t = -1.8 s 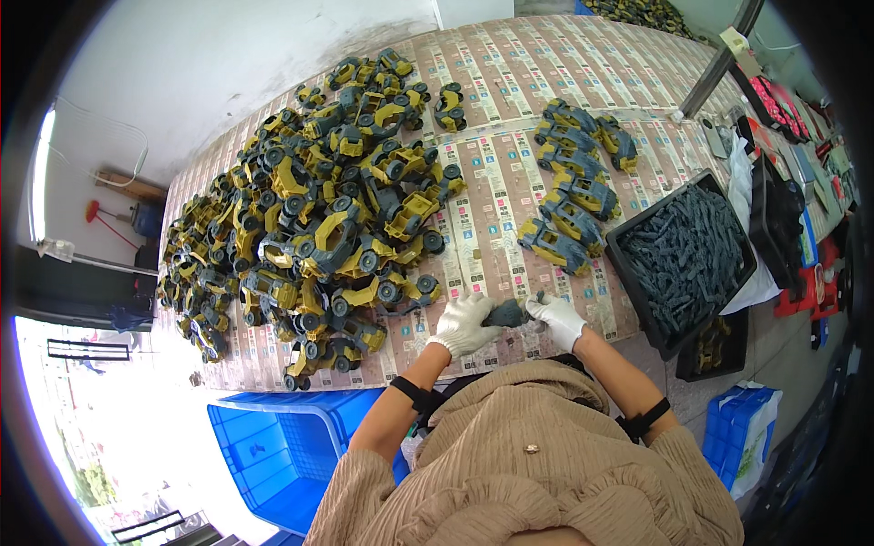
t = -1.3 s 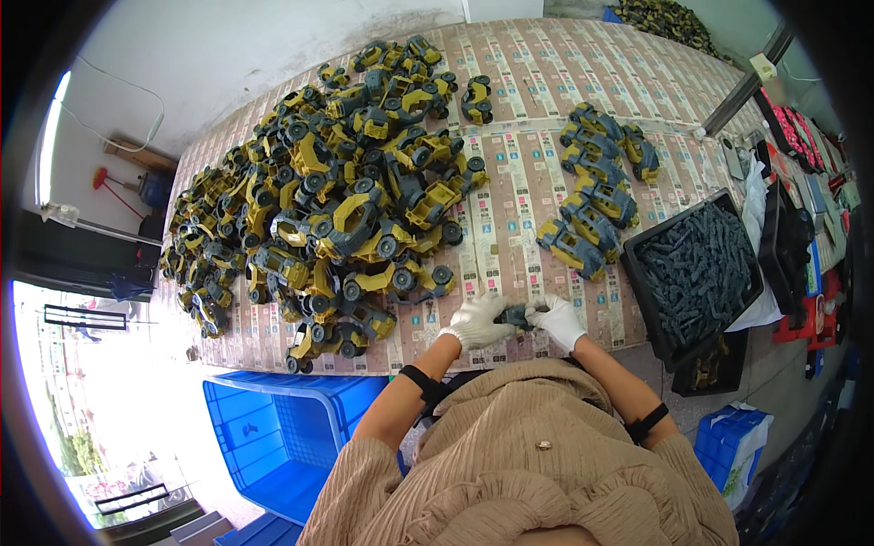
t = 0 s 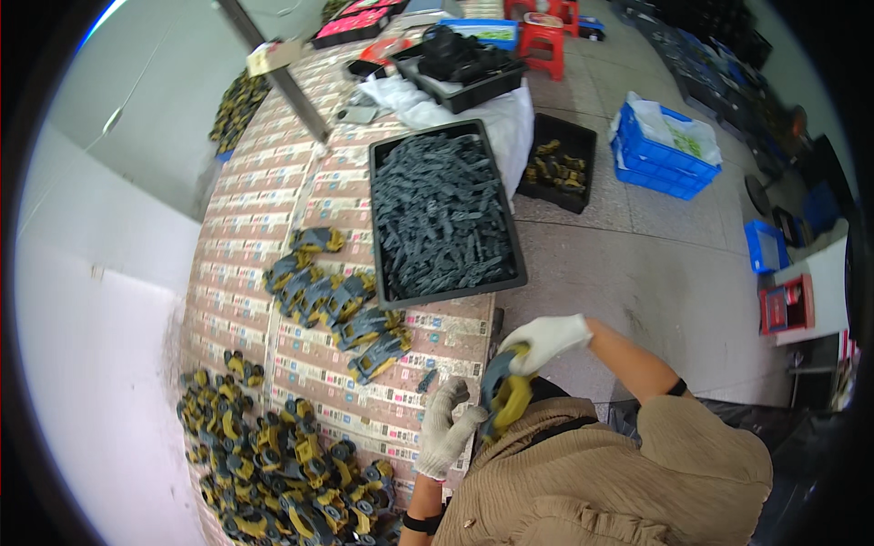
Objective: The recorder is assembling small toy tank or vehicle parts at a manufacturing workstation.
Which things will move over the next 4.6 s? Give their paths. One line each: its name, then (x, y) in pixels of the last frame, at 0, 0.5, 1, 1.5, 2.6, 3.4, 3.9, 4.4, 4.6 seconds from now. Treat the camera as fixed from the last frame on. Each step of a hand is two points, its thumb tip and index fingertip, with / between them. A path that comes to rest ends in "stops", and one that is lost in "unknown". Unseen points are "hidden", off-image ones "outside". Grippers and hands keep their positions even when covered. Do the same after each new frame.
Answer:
yellow and gray toy car: (504, 392) (590, 238) (585, 174) hidden hidden hidden hidden hidden hidden
yellow and gray toy car: hidden hidden hidden hidden (370, 495) (401, 425) (413, 426) (422, 427) (421, 432)
small gray plastic part: (427, 379) (427, 379) (427, 379) (427, 379) (431, 378) (437, 385) (432, 387) (429, 406) (430, 409)
left hand: (478, 412)/(462, 386) (435, 451)/(433, 446) (445, 404)/(448, 407) (480, 448)/(485, 452) (408, 474)/(397, 478) (411, 429)/(420, 437) (417, 438)/(418, 441) (444, 419)/(426, 407) (443, 418)/(424, 407)
right hand: (521, 369)/(506, 353) (599, 240)/(593, 245) (588, 172)/(585, 181) (565, 251)/(565, 255) (434, 375)/(427, 367) (444, 388)/(441, 387) (443, 388)/(440, 385) (439, 405)/(440, 397) (440, 405)/(440, 396)

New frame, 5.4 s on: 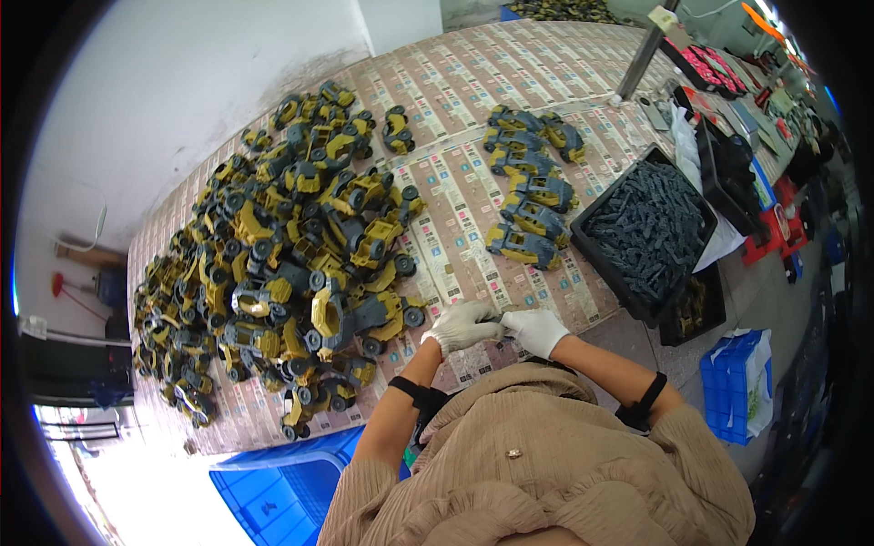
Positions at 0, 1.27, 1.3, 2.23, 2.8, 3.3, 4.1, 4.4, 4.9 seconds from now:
yellow and gray toy car: (489, 322) (505, 297) (507, 291) (518, 262) stops
yellow and gray toy car: (384, 317) hidden hidden (455, 318) (462, 313) (487, 325) stops
small gray plastic part: hidden hidden hidden hidden (650, 231) (510, 327) (507, 321) hidden hidden
left hand: (500, 335)/(493, 326) (436, 328)/(418, 303) (418, 327)/(397, 303) (453, 328)/(453, 324) (442, 332)/(454, 307) (479, 337)/(485, 316) (499, 340)/(496, 318) (498, 334)/(496, 322) (501, 334)/(492, 329)
right hand: (506, 331)/(509, 327) (528, 290)/(532, 299) (529, 284)/(533, 293) (648, 239)/(648, 239) (637, 233)/(637, 239) (509, 330)/(505, 332) (501, 323)/(507, 342) (499, 321)/(506, 340) (493, 329)/(511, 338)

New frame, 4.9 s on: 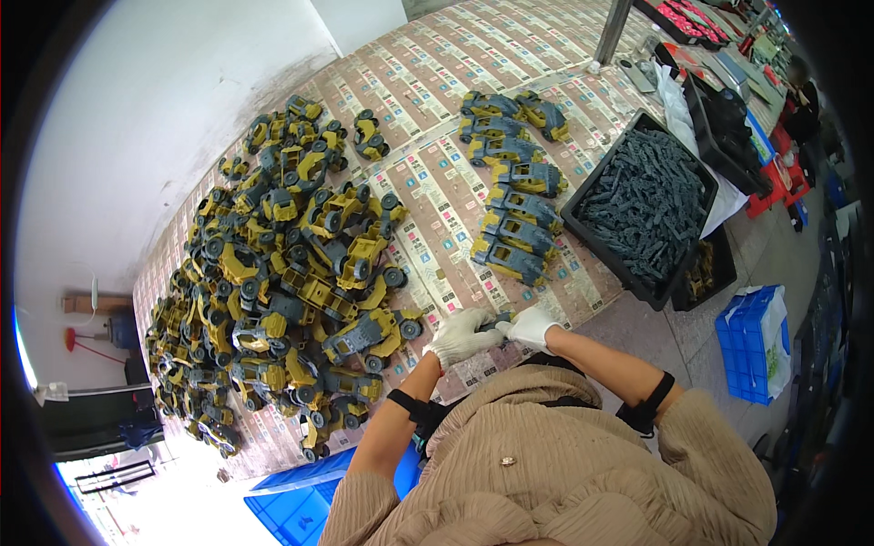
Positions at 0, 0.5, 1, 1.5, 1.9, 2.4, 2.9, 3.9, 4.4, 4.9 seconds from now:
yellow and gray toy car: (508, 259) (508, 259) (508, 259) (517, 202) (538, 168) (545, 179) stops
yellow and gray toy car: (489, 328) (493, 322) (500, 269) (506, 225) (524, 186) (535, 199) stops
yellow and gray toy car: (369, 336) (369, 336) (369, 336) (369, 336) (365, 335) (389, 314) (464, 296) (487, 307) (496, 326) (497, 317)
yellow and gray toy car: (518, 232) (518, 232) (518, 232) (522, 179) (552, 153) (556, 162) stops
yellow and gray toy car: (523, 206) (523, 206) (523, 206) (525, 160) (564, 139) stops
yellow and gray toy car: (529, 176) (529, 176) (529, 176) (531, 143) (573, 127) stops
yellow and gray toy car: (503, 150) (503, 150) (503, 150) (501, 120) (508, 111) stops
yellow and gray toy car: (493, 128) (493, 128) (493, 128) (484, 107) (487, 102) stops
yellow and gray toy car: (490, 105) (490, 105) (490, 105) (473, 92) stops
yellow and gray toy car: (542, 116) (542, 116) (542, 116) (536, 100) (532, 88) (541, 90) stops
small gray plastic part: hidden hidden hidden hidden hidden hidden (621, 211) (512, 299) (514, 315) hidden
left hand: (501, 335)/(493, 328) (502, 333)/(492, 328) (431, 332)/(422, 313) (374, 359)/(363, 349) (366, 356)/(349, 344) (391, 334)/(371, 320) (470, 298)/(453, 307) (486, 321)/(471, 298) (490, 337)/(488, 316) (504, 330)/(495, 321)
right hand: (494, 327)/(515, 332) (493, 324)/(508, 335) (523, 260)/(518, 276) (530, 213)/(528, 230) (547, 186)/(539, 190) (563, 234)/(557, 233) (624, 216)/(623, 212) (507, 301)/(499, 297) (505, 312)/(506, 316) (502, 316)/(509, 322)

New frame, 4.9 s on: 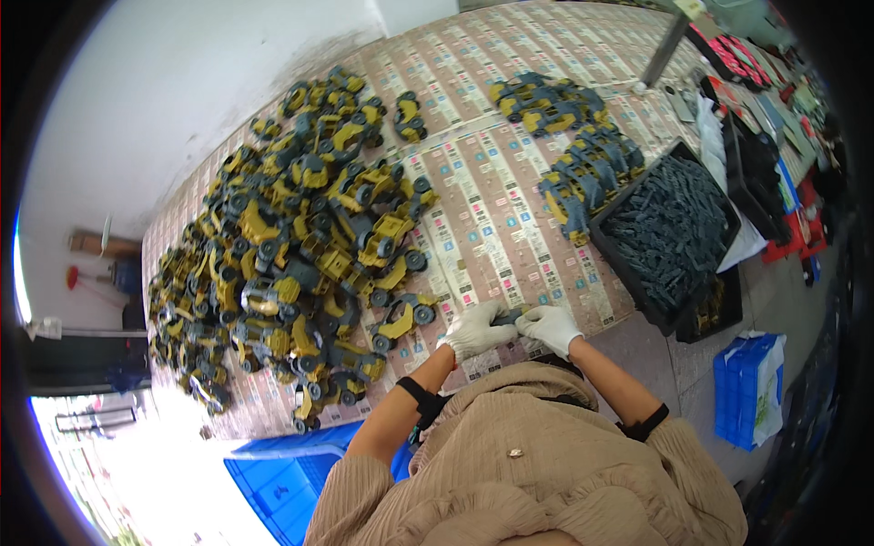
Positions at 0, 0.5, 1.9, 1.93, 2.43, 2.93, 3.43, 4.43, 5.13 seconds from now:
yellow and gray toy car: (509, 318) (504, 316) (500, 319) (501, 319) (503, 317) (510, 333) (515, 332) (523, 336) (528, 306)
left hand: (515, 331)/(507, 322) (503, 334)/(499, 325) (503, 332)/(494, 329) (505, 330)/(495, 329) (494, 334)/(498, 314) (508, 334)/(511, 319) (516, 335)/(515, 324) (525, 349)/(517, 336) (537, 348)/(530, 324)
right hand: (514, 318)/(519, 325) (491, 323)/(503, 327) (493, 322)/(510, 332) (495, 322)/(512, 333) (507, 307)/(513, 323) (510, 299)/(523, 318) (515, 303)/(533, 315) (529, 320)/(537, 328) (541, 340)/(544, 340)

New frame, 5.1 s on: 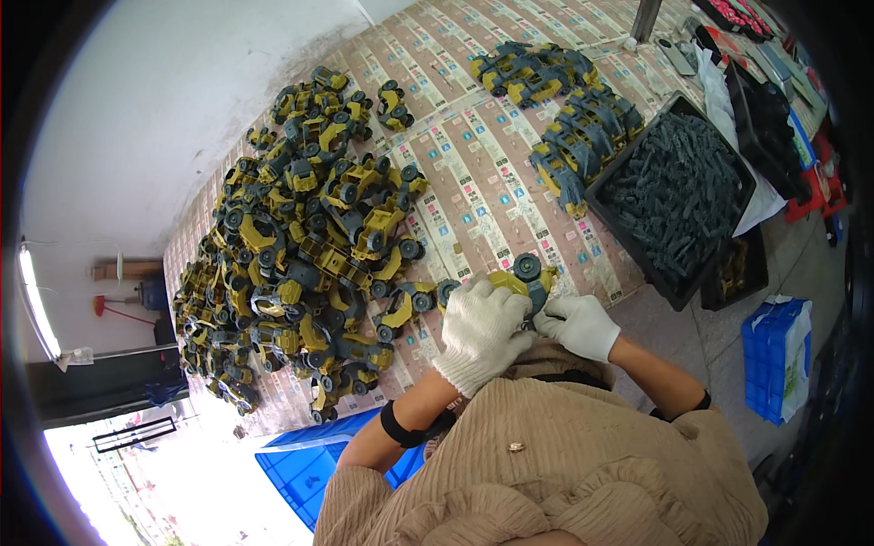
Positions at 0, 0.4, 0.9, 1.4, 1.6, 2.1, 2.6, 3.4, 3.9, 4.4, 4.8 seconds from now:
yellow and gray toy car: (513, 289) (519, 277) (516, 254) (514, 255) (487, 249) (564, 97) (648, 96) stops
yellow and gray toy car: (393, 106) (393, 106) (393, 106) (393, 106) (393, 106) (393, 106) (394, 98) (482, 168) (489, 225) (493, 257) (496, 284)
small gray plastic part: hidden hidden hidden hidden hidden hidden hidden hidden hidden (634, 219) (524, 290)
left hand: (530, 332)/(520, 308) (525, 316)/(513, 293) (517, 298)/(510, 275) (513, 286)/(509, 262) (488, 247)/(489, 239) (443, 170)/(441, 165) (407, 123)/(393, 125) (470, 204)/(465, 173) (478, 233)/(478, 234) (484, 276)/(471, 249) (488, 310)/(477, 279)
right hand: (536, 322)/(542, 322) (534, 304)/(534, 316) (548, 270)/(541, 305) (540, 263)/(543, 235) (523, 261)/(528, 229) (548, 116)/(556, 124) (645, 102)/(658, 108) (571, 227)/(566, 223) (659, 196)/(658, 194) (622, 214)/(622, 214) (520, 290)/(516, 287)

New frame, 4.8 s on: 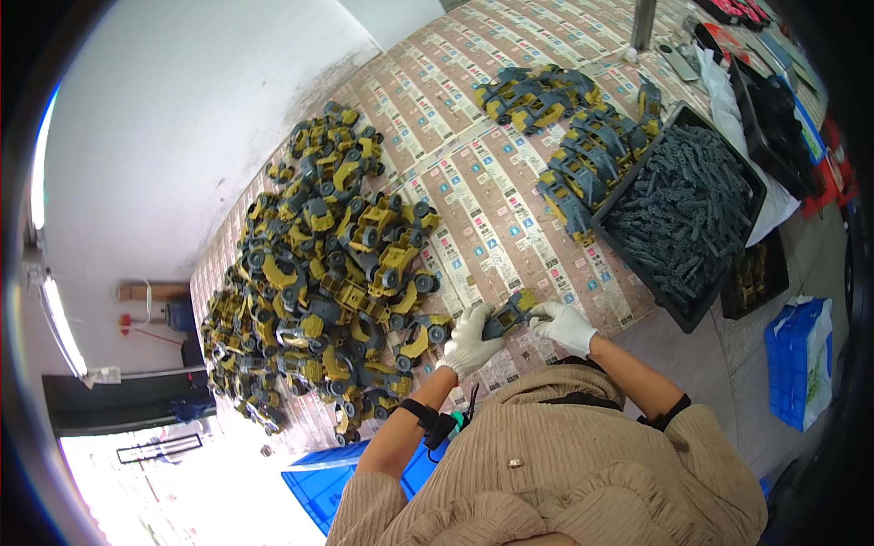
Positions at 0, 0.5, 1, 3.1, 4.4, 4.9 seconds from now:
yellow and gray toy car: (508, 315) (521, 322) (525, 326) (535, 221) (529, 209) (529, 209)
yellow and gray toy car: (421, 341) (421, 341) (421, 341) (426, 333) (479, 324) (515, 332)
left hand: (502, 340)/(491, 309) (512, 325)/(523, 300) (532, 331)/(535, 309) (428, 333)/(412, 320) (479, 346)/(467, 319) (512, 343)/(512, 320)
right hand: (532, 319)/(529, 316) (543, 326)/(545, 323) (546, 325)/(554, 321) (552, 243)/(549, 251) (657, 216)/(656, 214) (534, 331)/(535, 324)

